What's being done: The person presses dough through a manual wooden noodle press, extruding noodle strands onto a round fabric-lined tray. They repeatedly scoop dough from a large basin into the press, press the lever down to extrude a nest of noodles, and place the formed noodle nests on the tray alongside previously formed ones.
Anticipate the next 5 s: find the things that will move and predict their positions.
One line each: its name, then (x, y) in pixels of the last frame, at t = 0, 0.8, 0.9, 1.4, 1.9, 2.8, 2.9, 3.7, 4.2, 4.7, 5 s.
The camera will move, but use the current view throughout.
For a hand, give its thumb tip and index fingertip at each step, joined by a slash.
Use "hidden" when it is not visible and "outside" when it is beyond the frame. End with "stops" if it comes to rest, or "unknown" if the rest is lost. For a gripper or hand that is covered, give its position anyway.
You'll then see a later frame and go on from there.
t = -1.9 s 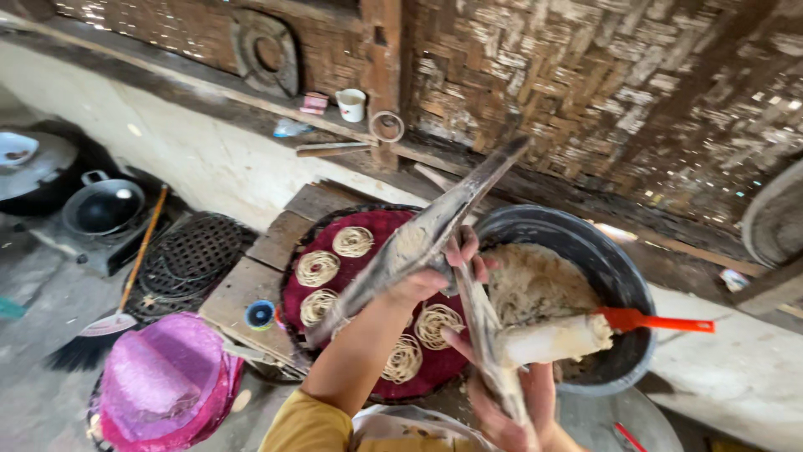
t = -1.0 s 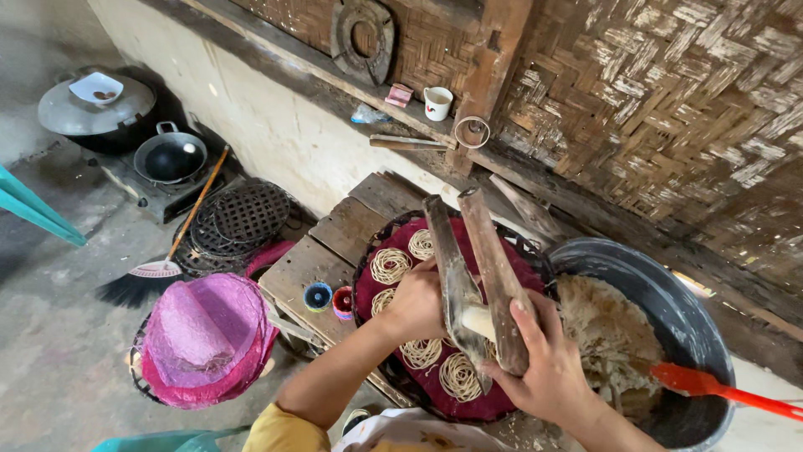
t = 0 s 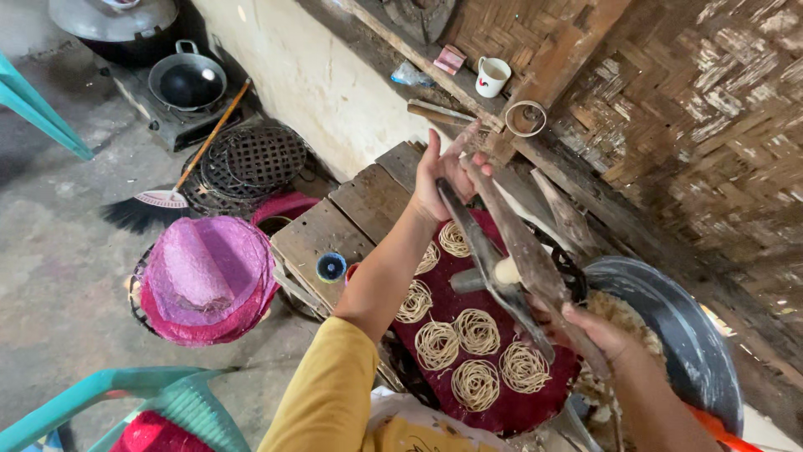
wooden press handle with metal barrel: (492, 276) (488, 268) (482, 266) (482, 279) (528, 283) (521, 290) (515, 266) (524, 277) (579, 305) (574, 314) (574, 320)
wooden press handle with white plunger: (532, 264) (529, 271) (521, 264) (520, 288) (577, 292) (563, 307) (569, 300) (557, 293) (619, 314) (609, 328) (610, 334)
left hand: (430, 116)/(489, 106) (407, 125)/(465, 106) (400, 116)/(459, 97) (424, 147)/(479, 140) (478, 123)/(536, 115) (475, 145)/(527, 138) (475, 144)/(527, 135) (494, 141)/(551, 143) (545, 132)/(607, 137) (540, 167)/(585, 171) (539, 168)/(582, 174)
right hand: (555, 301)/(525, 300) (564, 339)/(554, 329) (555, 336)/(547, 324) (539, 344)/(534, 332) (605, 343)/(587, 332) (593, 369)/(586, 376) (598, 363)/(594, 371) (569, 341)/(555, 346) (645, 370)/(609, 384) (639, 380)/(623, 403) (641, 395)/(624, 410)

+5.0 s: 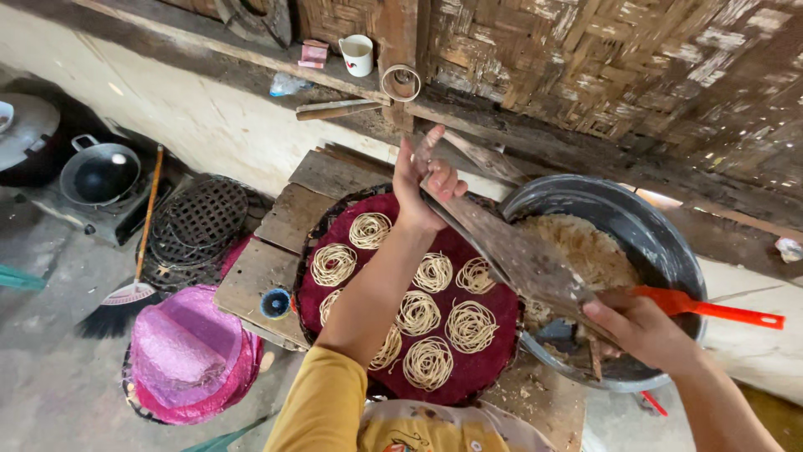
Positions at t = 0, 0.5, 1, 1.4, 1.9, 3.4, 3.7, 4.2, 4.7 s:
wooden press handle with metal barrel: (494, 261) (485, 270) (499, 269) (506, 259) (484, 236) outside (410, 429) (541, 343) (502, 322)
wooden press handle with white plunger: (529, 261) (518, 270) (529, 269) (533, 258) (512, 230) (280, 374) (418, 319) (612, 368) (800, 358)
round woven tray lined with red fabric: (409, 295) (409, 295) (409, 295) (409, 295) (413, 297) (397, 300) (384, 309) stops
left hand: (398, 133)/(440, 122) (394, 151)/(434, 147) (508, 225)/(510, 235) (507, 239)/(502, 254) (488, 256)/(482, 211) (286, 396)/(307, 375) (427, 340)/(405, 317) (491, 346)/(497, 332) (525, 338)/(549, 304)
right hand: (585, 303)/(580, 321) (573, 313)/(579, 338) (581, 317)/(574, 330) (578, 307)/(569, 318) (554, 287)/(533, 284) (474, 369)/(463, 370) (527, 362)/(516, 338) (593, 350)/(622, 318) outside

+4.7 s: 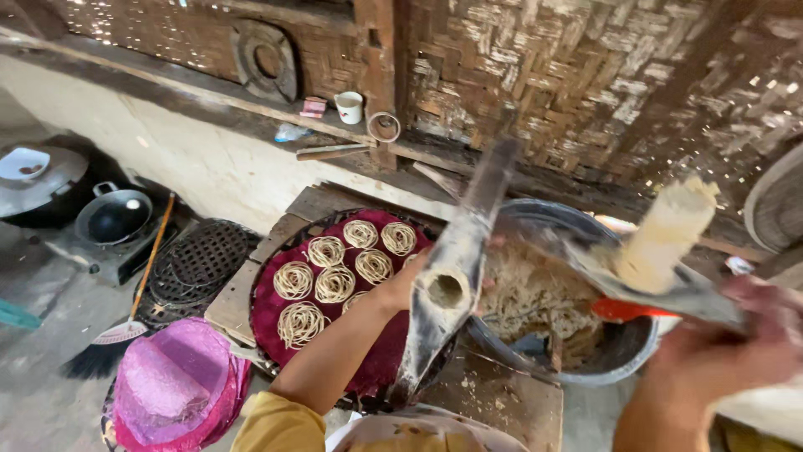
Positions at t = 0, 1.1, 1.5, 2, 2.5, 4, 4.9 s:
wooden press handle with metal barrel: (447, 289) (362, 306) (363, 312) (378, 314) (494, 312) (476, 283) (497, 298)
wooden press handle with white plunger: (646, 270) (483, 351) stops
wooden-handled dough knife: (556, 347) (546, 311) (554, 305) (550, 308) (617, 310) (639, 296) (633, 285)
left hand: (468, 305)/(482, 269) (402, 331)/(406, 292) (407, 337)/(409, 300) (403, 317)/(410, 300) (493, 322)/(501, 291) (476, 286)/(475, 270) (486, 306)/(485, 288)
right hand: (742, 308)/(766, 298) (553, 331)/(545, 314) (527, 308)/(523, 301) (544, 326)/(532, 308) (629, 319)/(612, 300) (593, 301)/(590, 283) (564, 303)/(574, 288)

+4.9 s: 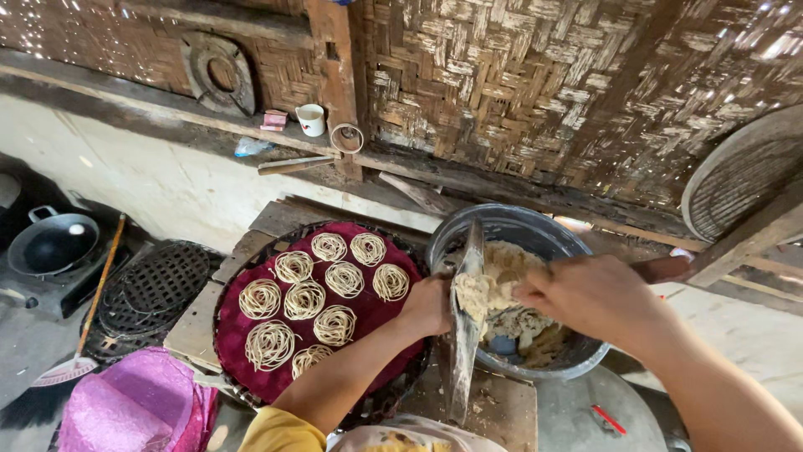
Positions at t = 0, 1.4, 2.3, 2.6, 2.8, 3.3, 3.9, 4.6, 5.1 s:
wooden press handle with metal barrel: (467, 301) (451, 281) (462, 272) (479, 286) (457, 255) (446, 263) (352, 258) (362, 325) (379, 312)
wooden press handle with white plunger: (460, 383) (460, 383) (460, 383) (460, 383) (460, 383) (460, 383) (412, 356) outside (235, 319)
wooden-handled dough knife: (590, 279) (596, 301) (546, 332) (554, 308) (534, 344) (546, 347) (536, 354) (536, 354) hidden
left hand: (457, 310)/(455, 292) (449, 285)/(442, 270) (467, 271)/(460, 257) (473, 281)/(468, 259) (461, 267)/(455, 253) (451, 254)/(460, 248) (389, 304)/(399, 260) (366, 336)/(371, 294) (363, 327)/(373, 235)
right hand: (529, 301)/(537, 286) (567, 307)/(552, 290) (529, 327)/(540, 320) (537, 303)/(548, 298) (526, 337)/(533, 327) (543, 343)/(545, 332) (495, 330)/(450, 321) (401, 375)/(406, 298) (480, 380)/(427, 342)

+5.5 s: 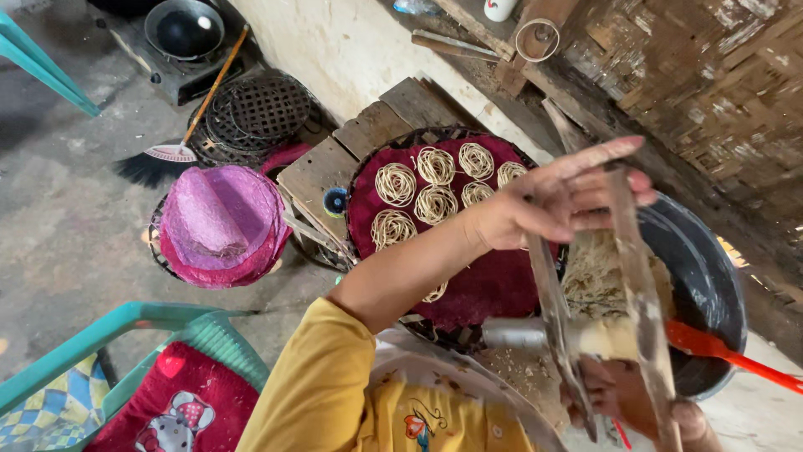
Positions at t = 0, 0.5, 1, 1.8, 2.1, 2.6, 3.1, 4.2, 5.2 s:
wooden press handle with metal barrel: (556, 326) (524, 298) (520, 286) (529, 294) (548, 271) (540, 258) (520, 245) (613, 341) hidden
wooden press handle with white plunger: (640, 326) (582, 286) (661, 272) (651, 277) (676, 264) (707, 261) (746, 281) (749, 362) hidden
left hand: (564, 233)/(625, 148) (469, 136)/(525, 127) (460, 129)/(524, 115) (502, 140)/(555, 139) (526, 99)/(578, 97) (505, 94)/(551, 98) (486, 89)/(534, 91) (429, 124)/(499, 108) (179, 251)/(190, 249)
right hand: (663, 403)/(565, 356) (624, 365)/(579, 331) (617, 390)/(583, 359) (608, 384)/(578, 356) (627, 348)/(593, 323) (614, 338)/(588, 323) (588, 340)/(577, 330) (626, 394)/(598, 359) (449, 255)/(447, 258)

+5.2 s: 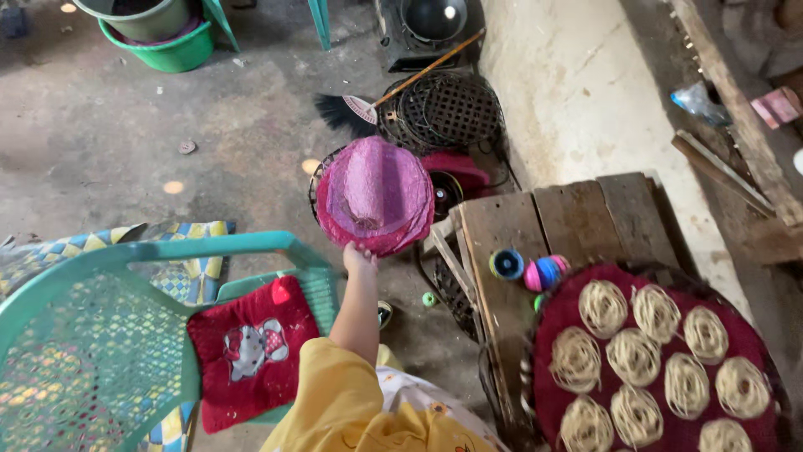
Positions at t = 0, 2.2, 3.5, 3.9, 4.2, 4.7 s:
round pink-purple mesh cloth: (374, 195) outside (764, 443) (636, 386) (627, 390) (624, 389)
left hand: (346, 225)/(354, 228) outside (765, 449)/(793, 358) (563, 384)/(563, 317) (535, 411)/(545, 340) (524, 415)/(536, 352)
right hand: (594, 404)/(580, 393) outside outside outside outside outside

